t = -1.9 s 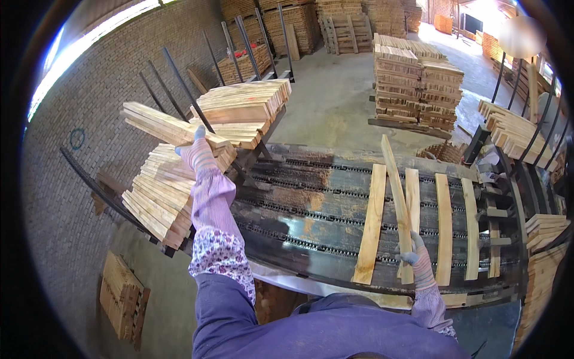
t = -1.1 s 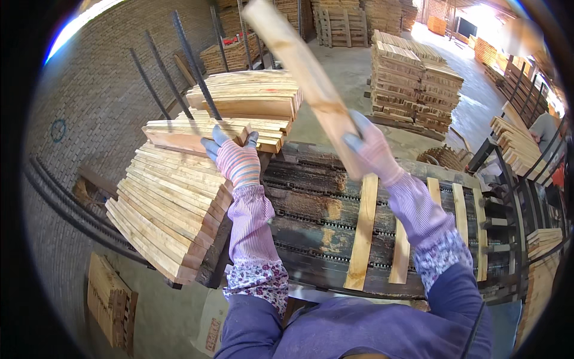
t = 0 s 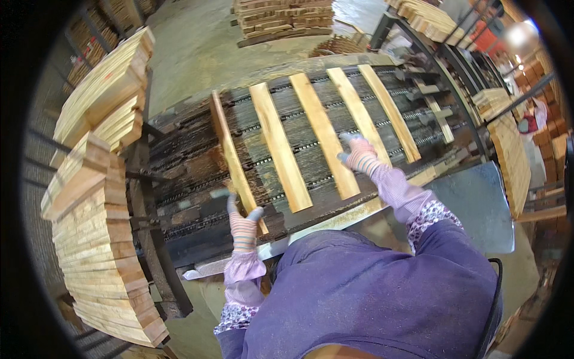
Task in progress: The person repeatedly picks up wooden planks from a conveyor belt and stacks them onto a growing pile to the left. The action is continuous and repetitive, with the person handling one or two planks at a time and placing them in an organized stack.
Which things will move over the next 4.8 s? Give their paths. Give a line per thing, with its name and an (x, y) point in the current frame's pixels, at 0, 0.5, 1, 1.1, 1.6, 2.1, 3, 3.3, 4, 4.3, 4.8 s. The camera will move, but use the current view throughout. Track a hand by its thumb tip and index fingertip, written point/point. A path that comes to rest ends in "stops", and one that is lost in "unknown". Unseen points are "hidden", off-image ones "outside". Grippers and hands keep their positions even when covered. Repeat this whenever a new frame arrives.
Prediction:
wooden plank: (236, 164) (263, 140) (281, 136) (305, 127) (356, 138) (381, 131) (416, 115) (425, 117) (448, 111) (459, 100) (461, 108)
wooden plank: (280, 148) (265, 146) (287, 136) (312, 128) (361, 138) (390, 131) (422, 117) (431, 118) (456, 111) (462, 101) (462, 109)
wooden plank: (325, 135) (318, 124) (337, 125) (344, 126) (365, 138) (386, 133) (416, 119) (424, 120) (447, 115) (459, 104) (463, 110)
wooden plank: (359, 115) (359, 115) (354, 122) (362, 124) (392, 135) (426, 127) (452, 117) (459, 117) (481, 110) (488, 101) (485, 107)
reddish wooden plank: (391, 112) (391, 112) (391, 112) (391, 112) (391, 112) (383, 138) (412, 125) (420, 125) (444, 119) (450, 108) (450, 114)
brownish wooden plank: (435, 109) (435, 109) (435, 109) (435, 109) (435, 109) (387, 114) (446, 116) (452, 120) (480, 105) stops
pale wooden plank: hidden hidden hidden hidden hidden (447, 107) (447, 107) (447, 107) (444, 100) (467, 102) (479, 108)
left hand: (257, 210)/(234, 192) (293, 204)/(265, 180) (309, 193)/(284, 168) (333, 191)/(308, 164) (391, 193)/(368, 170) (409, 185)/(393, 175) (436, 161)/(419, 156) (448, 162)/(428, 156) (474, 159)/(452, 152) (482, 142)/(461, 133) (491, 144)/(466, 133)
right hand: (335, 155)/(338, 133) (332, 167)/(342, 144) (348, 161)/(356, 139) (354, 156)/(351, 141) (373, 177)/(363, 157) (394, 155)/(397, 134) (430, 143)/(424, 128) (426, 143)/(420, 125) (443, 136)/(441, 117) (470, 121)/(454, 113) (472, 123)/(458, 120)

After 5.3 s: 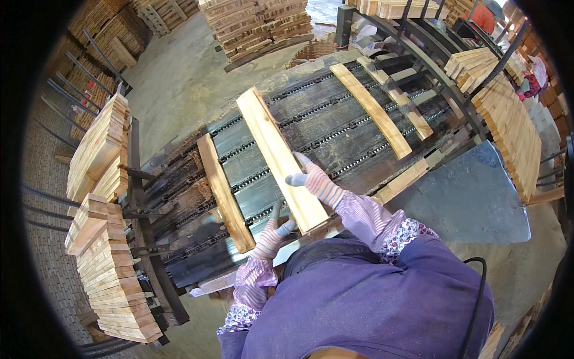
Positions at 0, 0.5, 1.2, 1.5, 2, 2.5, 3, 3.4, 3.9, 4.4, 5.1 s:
pale wooden plank: (282, 160) (312, 141) (317, 133) (339, 127) (348, 127) outside (46, 265) hidden (74, 146) hidden hidden
wooden plank: (372, 109) (372, 109) (372, 109) (372, 109) (372, 109) (372, 109) (372, 109) (372, 109) (372, 109) (372, 109) (402, 105)
left hand: (295, 221)/(281, 199) (334, 210)/(314, 192) (339, 180)/(323, 173) (338, 185)/(333, 178) (190, 131)/(83, 208) (106, 132)/(89, 202) (343, 242)/(304, 213) (332, 293)/(309, 279) (318, 289)/(294, 284) (261, 336)/(260, 333) (172, 302)/(165, 302)
right hand: (288, 180)/(290, 155) (314, 171)/(323, 145) (315, 170)/(320, 147) (352, 144)/(338, 145) (367, 153)/(353, 126) (424, 84)/(386, 23) (72, 242)/(54, 206) unknown

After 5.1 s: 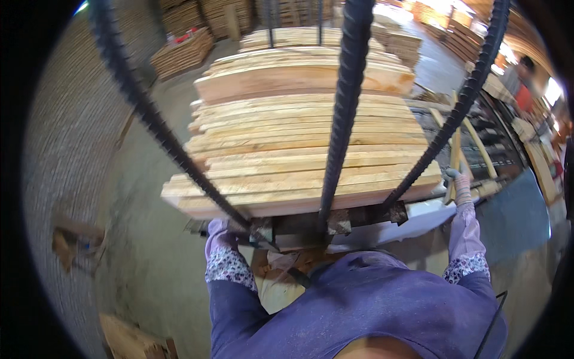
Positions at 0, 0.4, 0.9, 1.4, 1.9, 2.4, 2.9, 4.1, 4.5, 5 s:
brownish wooden plank: hidden hidden hidden (435, 167) (438, 158) (431, 126) (408, 127) (463, 116) (462, 118) (454, 122)
wooden plank: (455, 151) (417, 143) (381, 133) (430, 127) (443, 156) (472, 140) (450, 129) (467, 119) (471, 119) (474, 127)
wooden plank: (468, 135) (468, 135) (378, 134) (431, 131) (444, 157) (440, 124) hidden hidden hidden hidden
wooden plank: (489, 143) (489, 143) (489, 143) (489, 143) (489, 143) (489, 143) (428, 125) (461, 116) (463, 117) (457, 125)
wooden plank: (483, 133) (483, 133) (483, 133) (483, 133) (483, 133) (483, 133) (458, 126) (473, 117) (478, 116) (479, 123)
left hand: (229, 214)/(220, 212) (251, 216)/(238, 212) (308, 248)/(288, 246) (443, 207)/(420, 192) (464, 183)/(453, 184) (451, 165)/(436, 150) (425, 173)/(404, 151) (482, 141)/(469, 137) (481, 143)/(467, 139) (472, 154)/(455, 140)
right hand: (446, 169)/(451, 158) (438, 167)/(447, 153) (386, 158)/(391, 147) (444, 149)/(430, 138) (447, 168)/(441, 161) (476, 155)/(480, 145) (460, 152)/(460, 135) (474, 128)/(470, 121) (483, 125)/(473, 122) (481, 135)/(473, 130)

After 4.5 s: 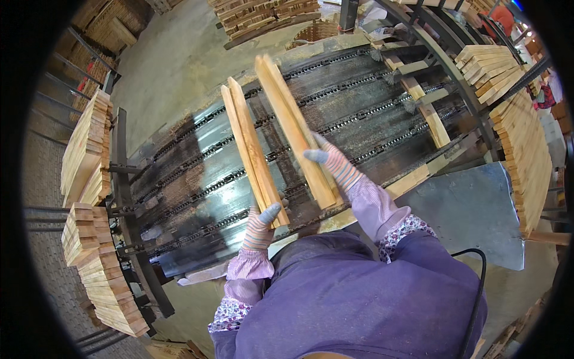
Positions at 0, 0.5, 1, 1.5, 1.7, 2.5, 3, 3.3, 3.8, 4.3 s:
brownish wooden plank: (257, 151) (274, 138) (264, 148) (276, 138) (267, 141) (56, 287) (77, 271) stops
wooden plank: (297, 131) (319, 133) (311, 127) (311, 124) (306, 126) (289, 117) (279, 88) (58, 86) (45, 191) (70, 182)
wooden plank: (248, 155) (278, 142) (252, 144) (268, 135) (258, 141) (57, 293) (73, 265) stops
wooden plank: (292, 136) (315, 135) (307, 131) (307, 128) (301, 130) (294, 118) (285, 90) (62, 84) (47, 193) (68, 178)
left hand: (278, 205)/(269, 186) (304, 191)/(273, 171) (285, 187)/(272, 185) (296, 202)/(268, 187) (291, 201)/(269, 188) (73, 252)/(75, 281) (80, 261)/(67, 253) (70, 220)/(73, 201) (194, 240)/(197, 222) (200, 246)/(202, 228)
right hand: (305, 153)/(302, 134) (313, 162)/(322, 136) (310, 163)/(314, 135) (310, 163)/(315, 133) (311, 165)/(315, 134) (310, 158)/(303, 127) (310, 121)/(287, 108) (106, 113)/(106, 74) (67, 168)/(59, 155) (102, 116)/(97, 92)

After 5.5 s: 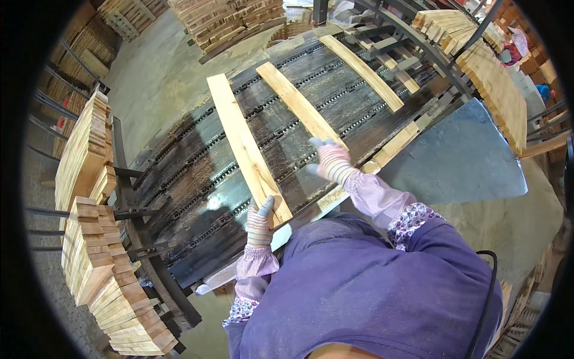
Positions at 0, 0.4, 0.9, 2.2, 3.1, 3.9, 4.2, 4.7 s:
pale knotted wooden plank: (247, 150) (262, 132) (312, 111) (48, 157) hidden hidden hidden hidden
wooden plank: (300, 106) (298, 110) (294, 97) (54, 149) hidden hidden hidden hidden
reddish wooden plank: (363, 72) (363, 72) (363, 72) (363, 72) (363, 72) (278, 119) (285, 104) (319, 93)
wooden plank: (387, 63) (387, 63) (387, 63) (387, 63) (387, 63) (314, 78) (314, 83) (337, 82)
left hand: (271, 199)/(267, 188) (282, 175)/(277, 168) (322, 150)/(309, 144) (267, 222)/(263, 215) (261, 223)/(260, 214) (316, 161)/(315, 159) (336, 146)/(325, 141) (365, 117)/(355, 119)
right hand: (308, 167)/(314, 141) (321, 157)/(317, 139) (324, 154)/(321, 149) (79, 133)/(68, 122) (223, 80)/(230, 61) (335, 126)/(336, 99) (337, 120)/(329, 98) (364, 93)/(364, 73)

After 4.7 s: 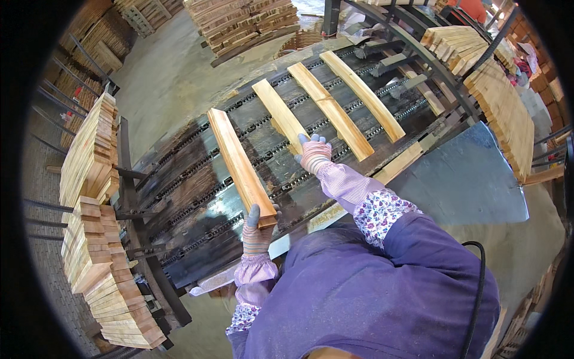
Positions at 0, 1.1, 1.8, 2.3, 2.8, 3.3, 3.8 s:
reddish wooden plank: (242, 165) (293, 135) (313, 126) (315, 131) (320, 129) (346, 109) (353, 111)
wooden plank: (239, 170) (324, 121) (346, 115) (346, 122) (360, 117) (383, 99) (382, 102)
short wooden plank: (282, 114) (336, 126) (361, 118) (361, 125) (368, 124) (401, 104) (403, 105)
cracked wooden plank: (331, 110) (334, 92) (355, 103) (348, 111) (375, 83) (392, 90) (392, 103)
wooden plank: (364, 94) (364, 94) (361, 99) (353, 107) (394, 86) (398, 92) (393, 102)
left hand: (255, 206)/(261, 198) (330, 181)/(319, 166) (349, 167)/(341, 156) (352, 169)/(338, 154) (357, 173)/(344, 163) (389, 151)/(369, 135) (409, 146)/(377, 127)
right hand: (295, 158)/(302, 133) (353, 131)/(356, 114) (373, 117)/(361, 122) (364, 127)/(351, 133) (396, 135)/(395, 107) (411, 119)/(396, 118) (402, 139)/(388, 126)

